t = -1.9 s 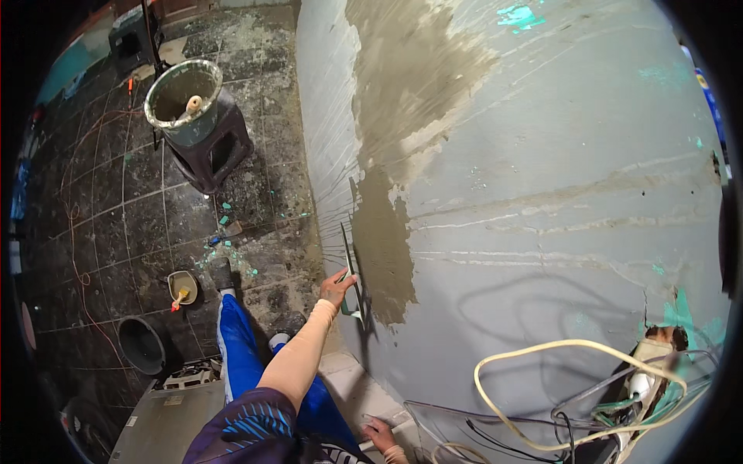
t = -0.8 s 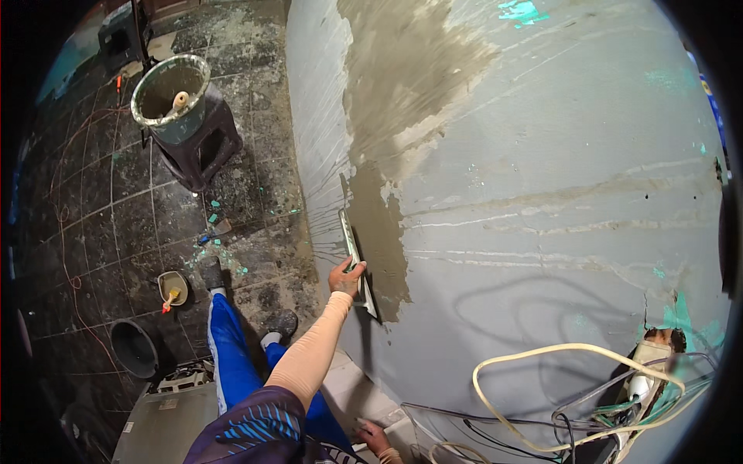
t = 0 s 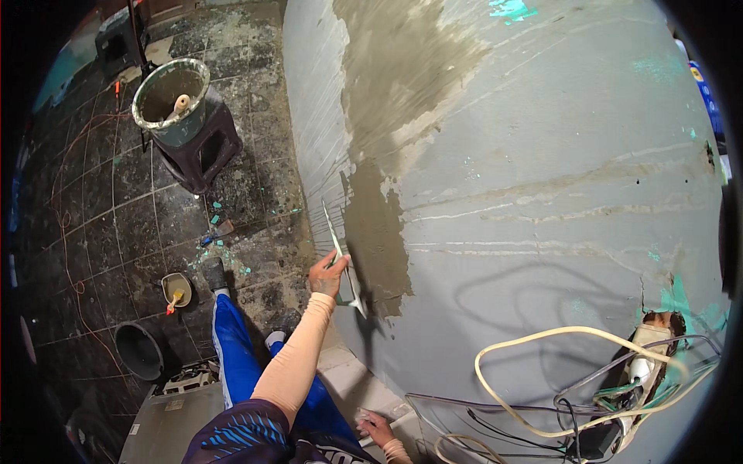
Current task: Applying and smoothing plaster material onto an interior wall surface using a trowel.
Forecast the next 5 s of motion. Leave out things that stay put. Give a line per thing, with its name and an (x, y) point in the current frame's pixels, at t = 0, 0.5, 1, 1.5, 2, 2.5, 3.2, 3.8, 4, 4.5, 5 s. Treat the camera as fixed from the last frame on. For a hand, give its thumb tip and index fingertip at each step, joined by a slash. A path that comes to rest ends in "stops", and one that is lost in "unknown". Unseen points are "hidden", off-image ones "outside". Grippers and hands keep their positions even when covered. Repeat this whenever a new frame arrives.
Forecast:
rectangular plastering float: (345, 258) (387, 287) (340, 278) (349, 295) (357, 292) (314, 287) (340, 268) (303, 261) (303, 263) (199, 215) (120, 151)
left hand: (349, 257)/(338, 251) (390, 294)/(378, 284) (346, 296)/(337, 281) (345, 296)/(339, 286) (355, 296)/(355, 287) (306, 294)/(310, 287) (336, 269)/(338, 265) (287, 265)/(296, 261) (287, 267)/(294, 264) (186, 222)/(191, 220) (99, 159)/(103, 162)
right hand: (359, 421)/(359, 410) (360, 433)/(360, 423) (364, 422)/(362, 411) (364, 431)/(363, 419) (365, 434)/(362, 426) (364, 424)/(361, 414) (363, 427)/(361, 419) (358, 418)/(356, 407) (352, 415)/(349, 403) (371, 351)/(344, 301) (308, 181)/(312, 74)

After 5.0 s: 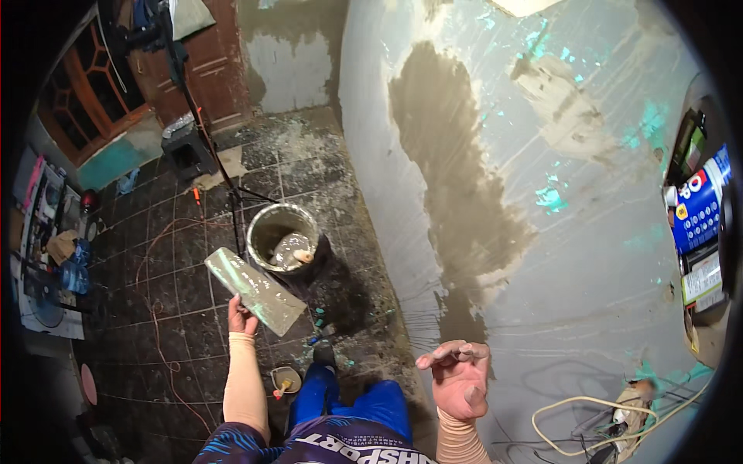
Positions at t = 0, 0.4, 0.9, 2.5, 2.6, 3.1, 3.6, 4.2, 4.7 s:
rectangular plastering float: (255, 291) (254, 263) (250, 257) (239, 197) (239, 196) (225, 197) (223, 207) (227, 212) (233, 210)
pointed trowel with pale handle: (295, 253) (295, 253) (294, 246) (255, 237) (256, 236) (272, 207) (271, 185) (272, 174) (271, 195)
left hand: (235, 297)/(240, 299) (235, 262)/(245, 258) (228, 248)/(242, 247) (229, 181)/(243, 182) (229, 179)/(243, 182) (218, 178)/(236, 182) (215, 186)/(233, 193) (220, 190)/(237, 197) (221, 191)/(239, 199)
right hand: (477, 391)/(468, 350) (398, 296)/(394, 274) (293, 259)/(304, 256) (289, 294)/(284, 268) (289, 293)/(284, 266) (305, 262)/(300, 234) (300, 234)/(302, 209) (296, 230)/(302, 206) (296, 253)/(299, 227)

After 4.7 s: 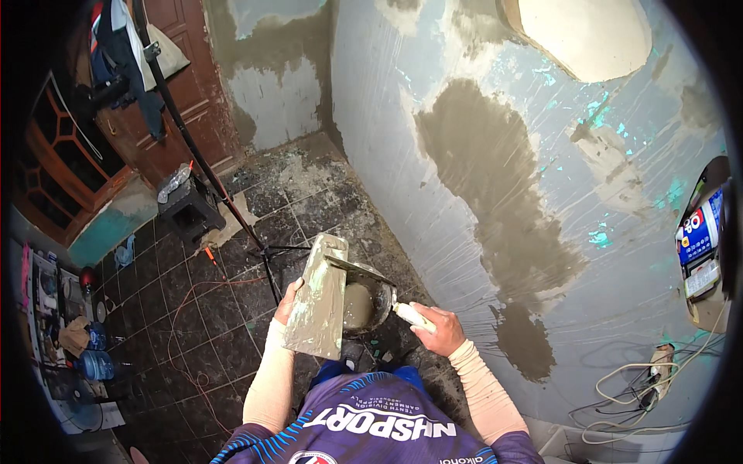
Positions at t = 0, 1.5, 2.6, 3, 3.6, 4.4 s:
rectangular plastering float: (319, 297) (316, 301) (312, 271) (305, 252) (308, 260) (290, 321)
pointed trowel with pale handle: (374, 280) (359, 280) (368, 267) (373, 232) (421, 166) (390, 310)
left hand: (299, 280)/(319, 282) (292, 287)/(311, 290) (284, 290)/(306, 281) (269, 280)/(293, 266) (280, 285)/(304, 270) (282, 321)/(286, 315)
right hand: (417, 328)/(414, 304) (404, 322)/(399, 298) (432, 287)/(416, 273) (441, 244)/(429, 231) (476, 209)/(479, 185) (424, 337)/(420, 320)

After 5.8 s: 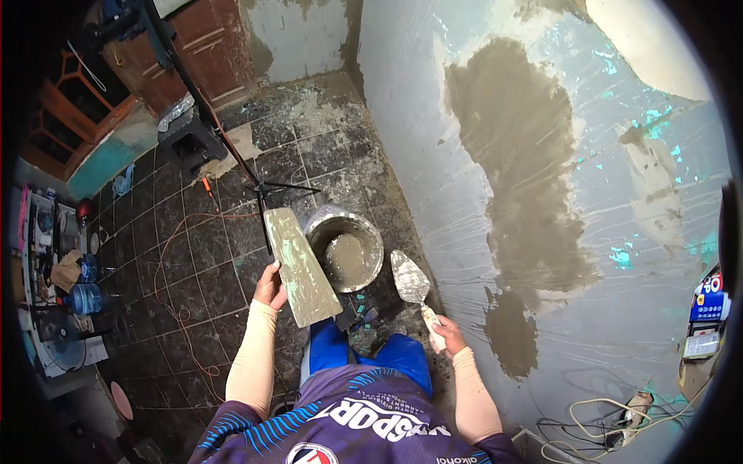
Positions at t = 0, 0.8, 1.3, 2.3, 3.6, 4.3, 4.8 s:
rectangular plastering float: (301, 267) (311, 230) (324, 253) stops
pointed trowel with pale handle: (413, 287) (441, 346) (431, 328) (424, 320) (417, 278) (389, 264) (375, 278)
left hand: (276, 263)/(288, 260) (324, 247)/(309, 245) (357, 282)/(345, 272) (332, 398)/(318, 400) (328, 407)/(321, 407) (234, 334)/(234, 330) (236, 301)/(239, 298)
right hand: (434, 325)/(428, 321) (458, 376)/(453, 373) (437, 357)/(434, 356) (439, 349)/(436, 347) (427, 310)/(424, 307) (382, 311)/(381, 306) (360, 326)/(361, 319)

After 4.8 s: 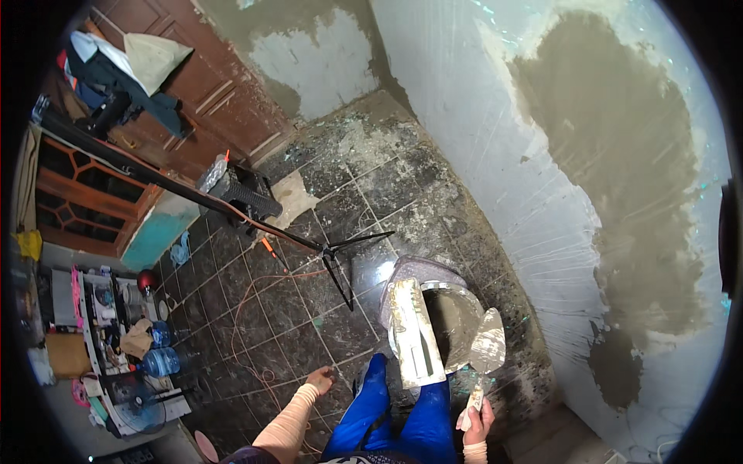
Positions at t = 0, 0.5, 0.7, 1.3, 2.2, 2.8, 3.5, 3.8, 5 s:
pointed trowel with pale handle: (486, 351) (462, 389) (442, 406) (326, 373) (283, 288) (274, 298) (317, 417) (358, 455) (461, 325)
wide scraper with orange grip: hidden hidden hidden hidden (255, 157) (215, 165) (270, 345) (306, 381) (392, 322)
left hand: (330, 374)/(333, 369) (306, 347)/(308, 339) (304, 355)/(306, 345) (230, 301)/(231, 292) (252, 159)/(259, 157) (213, 163)/(212, 165) (258, 332)/(260, 337) (289, 380)/(303, 374) (374, 328)/(381, 319)
right hand: (470, 409)/(471, 398) (420, 430)/(429, 420) (398, 442)/(407, 431) (308, 405)/(313, 401) (256, 320)/(261, 320) (248, 328)/(255, 326) (286, 433)/(290, 429) (320, 458)/(324, 455) (450, 346)/(449, 347)

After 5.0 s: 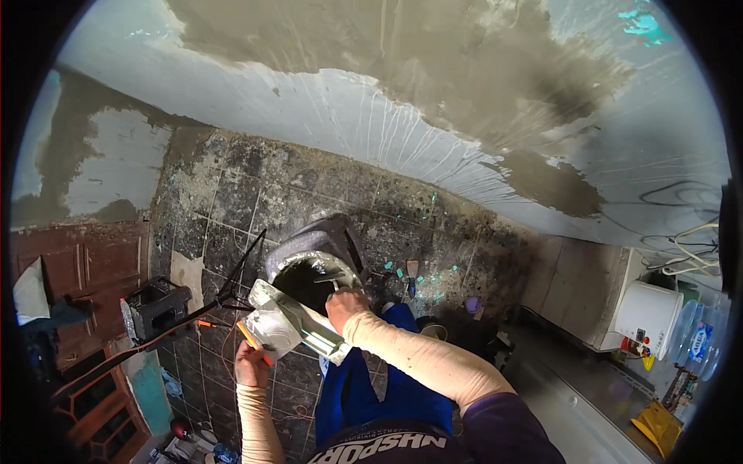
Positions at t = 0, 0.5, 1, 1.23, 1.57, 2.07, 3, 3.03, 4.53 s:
pointed trowel with pale handle: (330, 282) (336, 298) (338, 294) (342, 290) (334, 278) (326, 283) (323, 320) (327, 319) (348, 293)
wide scraper with orange grip: (269, 333) (262, 313) (265, 314) (269, 309) (274, 309) (270, 310) (274, 279) (277, 279) (220, 353)
left hand: (262, 350)/(259, 340) (252, 332)/(252, 320) (257, 327)/(254, 322) (258, 323)/(256, 318) (262, 321)/(261, 319) (260, 326)/(258, 322) (255, 291)/(259, 283) (256, 289)/(261, 281) (209, 367)/(211, 359)
right hand: (336, 307)/(339, 307) (344, 328)/(347, 319) (334, 325)/(342, 313) (330, 325)/(337, 316) (342, 322)/(346, 302) (363, 336)/(354, 309) (386, 400)/(380, 371) (389, 398)/(381, 370) (328, 353)/(333, 333)

